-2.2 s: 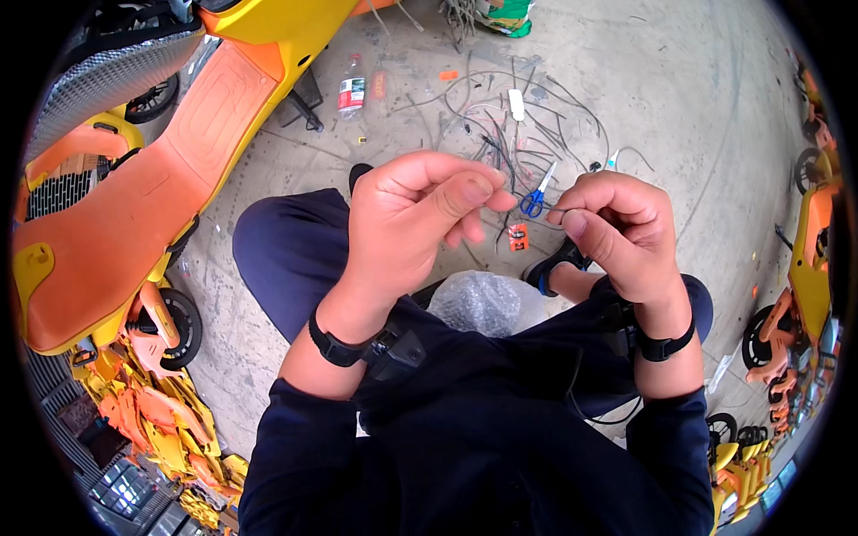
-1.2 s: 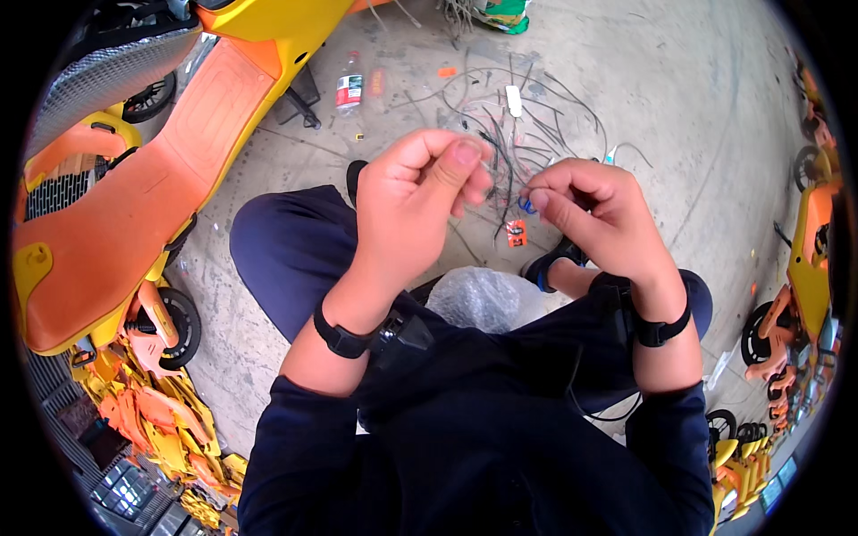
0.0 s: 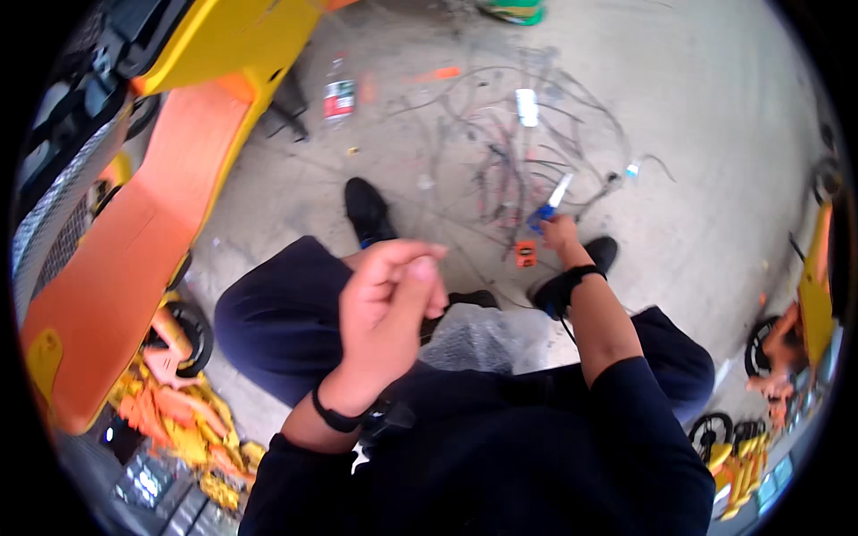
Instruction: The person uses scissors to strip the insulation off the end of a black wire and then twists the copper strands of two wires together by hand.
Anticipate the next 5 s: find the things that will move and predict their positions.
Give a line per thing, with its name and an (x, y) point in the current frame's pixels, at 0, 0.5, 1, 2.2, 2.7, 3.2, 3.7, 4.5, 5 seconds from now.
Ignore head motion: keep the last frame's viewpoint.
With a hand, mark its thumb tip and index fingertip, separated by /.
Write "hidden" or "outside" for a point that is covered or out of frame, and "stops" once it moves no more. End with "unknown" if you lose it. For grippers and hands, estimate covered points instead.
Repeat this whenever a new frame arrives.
blue-handled scissors: (550, 206) (554, 212) (624, 115) (552, 257) (548, 247) (550, 245) (558, 252) stops
short thin black wire: (502, 252) (473, 231) (488, 226) (514, 271) (509, 266) (507, 263) (510, 273) (515, 270) (518, 262)
left hand: (428, 262)/(440, 248) (467, 241)/(473, 224) (469, 236)/(479, 216) (504, 279)/(499, 273) (495, 269)/(491, 269) (494, 265)/(498, 264) (501, 282)/(512, 270) (502, 278)/(515, 275) (506, 267)/(521, 268)
right hand: (543, 221)/(547, 225) (542, 223)/(555, 223) (619, 157)/(609, 141) (532, 331)/(578, 310) (536, 316)/(581, 302) (539, 313)/(584, 296) (547, 320)/(592, 296) (544, 316)/(594, 294) (540, 317)/(585, 290)

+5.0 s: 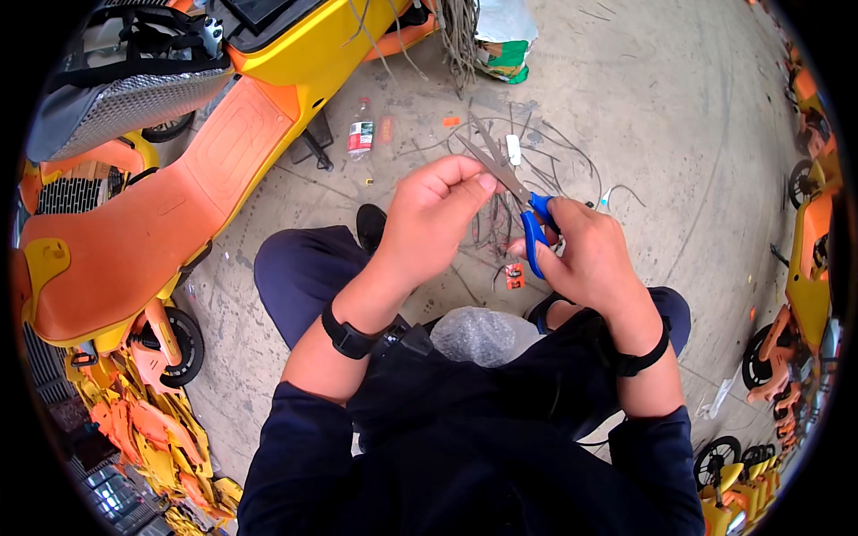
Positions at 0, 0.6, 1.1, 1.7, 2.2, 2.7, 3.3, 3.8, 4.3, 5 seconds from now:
blue-handled scissors: (524, 198) (527, 200) (523, 205) (594, 223) (551, 204) (541, 235) (542, 223) (535, 217) stops
short thin black wire: (495, 178) (494, 182) (491, 196) (474, 160) (482, 173) (479, 160) (496, 172) (528, 219) (557, 256) (552, 236)
left hand: (487, 178)/(498, 187) (487, 184)/(502, 200) (476, 187)/(482, 211) (465, 166)/(481, 179) (470, 179)/(481, 174) (464, 165)/(479, 164) (482, 183)/(494, 168) (483, 230)/(514, 204) (528, 255)/(546, 238) (526, 243)/(543, 231)
right hand: (520, 247)/(551, 225) (529, 247)/(557, 221) (527, 250)/(556, 222) (577, 270)/(582, 248) (540, 216)/(560, 220) (530, 241)/(546, 240) (531, 233)/(544, 236) (554, 236)/(546, 223) (572, 255)/(577, 248) (561, 241)/(567, 239)

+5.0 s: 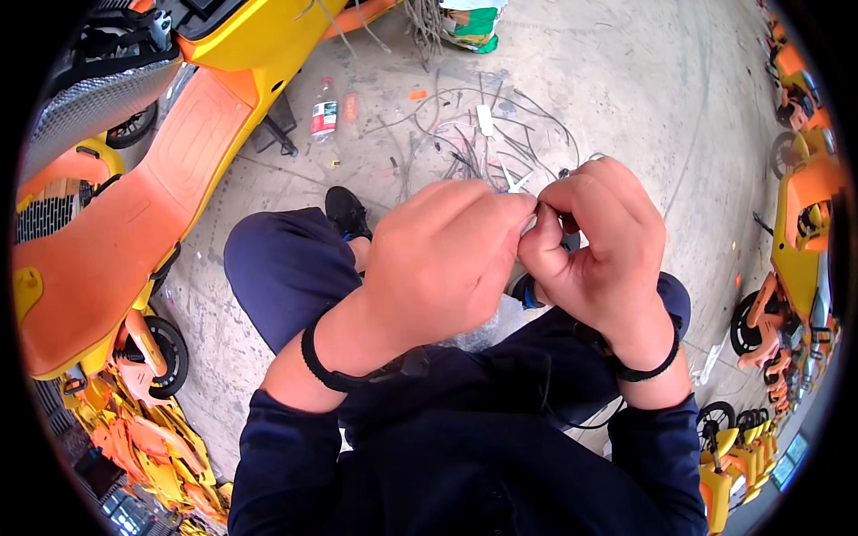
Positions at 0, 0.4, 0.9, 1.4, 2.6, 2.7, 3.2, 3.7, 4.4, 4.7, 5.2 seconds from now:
short thin black wire: (538, 209) (547, 215) (537, 220) (545, 217) (547, 240) (546, 239) (540, 244) (537, 247) (541, 234) (545, 233) (554, 242)
left hand: (508, 218)/(527, 204) (516, 220)/(531, 202) (515, 227)/(522, 207) (512, 228)/(528, 213) (529, 234)/(529, 229) (524, 233)/(527, 224) (520, 242)/(521, 234) (518, 245)/(521, 237) (517, 239)/(529, 227) (516, 235)/(525, 217) (506, 252)/(542, 232)
right hand: (547, 214)/(555, 212) (557, 219)/(559, 215) (555, 226)/(557, 212) (558, 223)/(557, 211) (551, 258)/(548, 251) (544, 253)/(543, 243) (547, 251)/(549, 243) (545, 259)/(554, 252) (549, 232)/(556, 228) (555, 251)/(548, 243) (563, 259)/(555, 267)

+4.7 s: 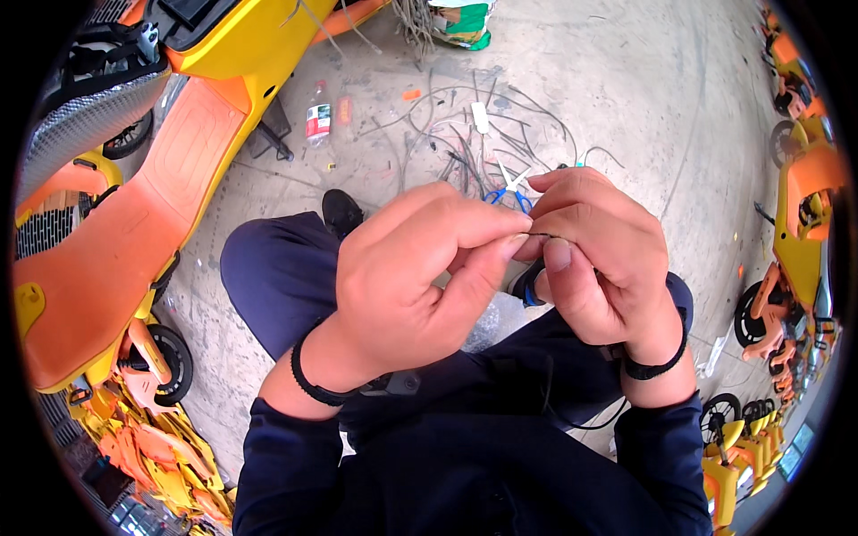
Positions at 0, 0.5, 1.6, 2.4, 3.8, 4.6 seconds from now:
short thin black wire: (535, 234) (544, 243) (522, 220) (542, 238) (530, 244) (530, 228)
left hand: (504, 238)/(513, 219) (496, 255)/(531, 234) (486, 222)/(513, 204) (498, 241)/(519, 216) (508, 262)/(511, 251) (501, 236)/(515, 218)
right hand: (547, 253)/(539, 244) (555, 261)/(547, 268) (538, 214)/(544, 221) (548, 247)/(539, 235) (547, 237)/(549, 232) (537, 231)/(533, 205)

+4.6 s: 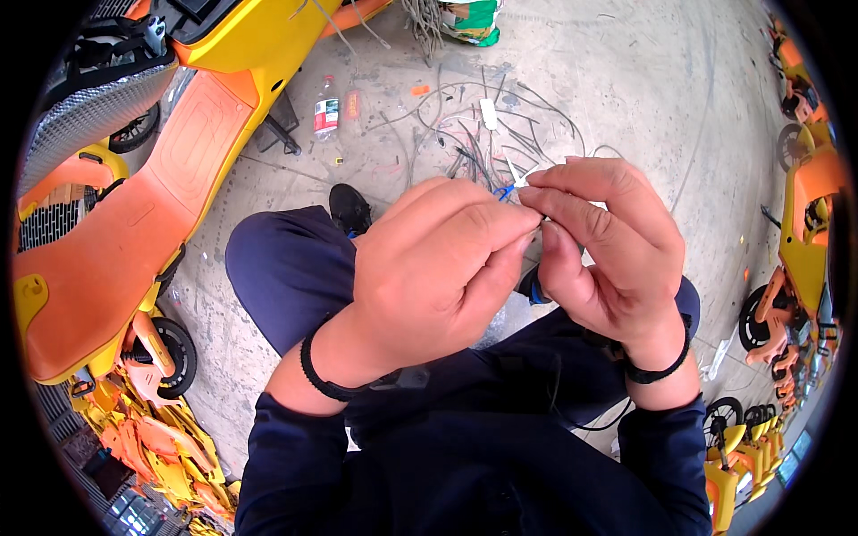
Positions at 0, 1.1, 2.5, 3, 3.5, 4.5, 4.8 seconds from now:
short thin black wire: (542, 224) (541, 219) (495, 232) (501, 233) (506, 247) (515, 245) (516, 241)
left hand: (512, 231)/(527, 213) (528, 231)/(522, 214) (485, 242)/(479, 243) (489, 240)/(489, 242) (493, 247)/(492, 245) (501, 258)/(501, 232) (513, 261)/(508, 247)
right hand: (548, 227)/(545, 200) (549, 228)/(552, 196) (495, 234)/(513, 235) (504, 231)/(514, 229) (516, 240)/(519, 238) (518, 251)/(518, 241) (508, 256)/(518, 246)

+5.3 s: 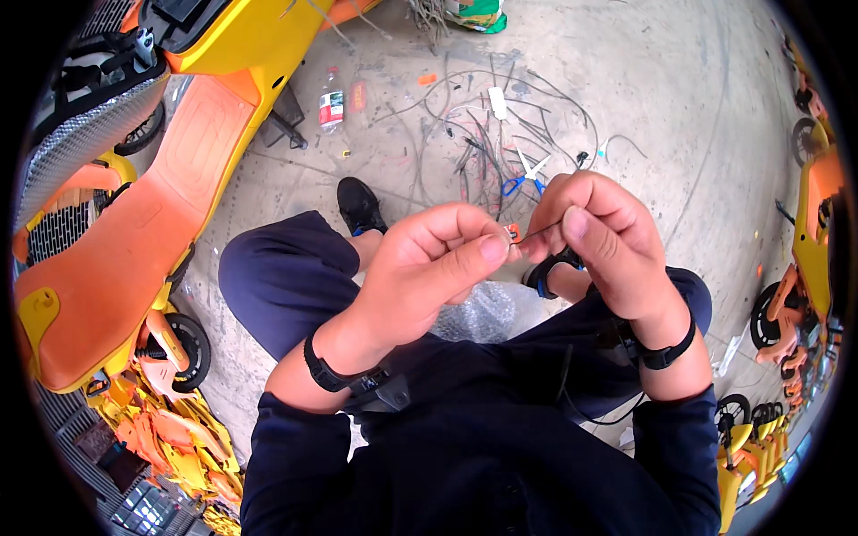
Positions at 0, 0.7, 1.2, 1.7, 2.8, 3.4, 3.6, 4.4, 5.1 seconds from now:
blue-handled scissors: (530, 176) (530, 176) (530, 176) (530, 176) (530, 186) (556, 133) (520, 169) (521, 228) (512, 261)
short thin black wire: (538, 232) (520, 257) (520, 233) (463, 207) (427, 197) (429, 147) (489, 177) (419, 139) (426, 168)
left hand: (490, 244)/(502, 251) (486, 238)/(491, 225) (506, 252)/(500, 212) (402, 207)/(415, 187) (413, 208)/(422, 197) (413, 154)/(424, 150) (477, 183)/(489, 182) (398, 158)/(424, 146) (416, 172)/(410, 125)
right hand: (562, 221)/(551, 232) (544, 279)/(528, 291) (535, 258)/(519, 251) (503, 219)/(488, 214) (534, 201)/(543, 191) (602, 169)/(585, 144) (551, 211)/(545, 179) (545, 241)/(539, 226) (538, 265)/(519, 261)

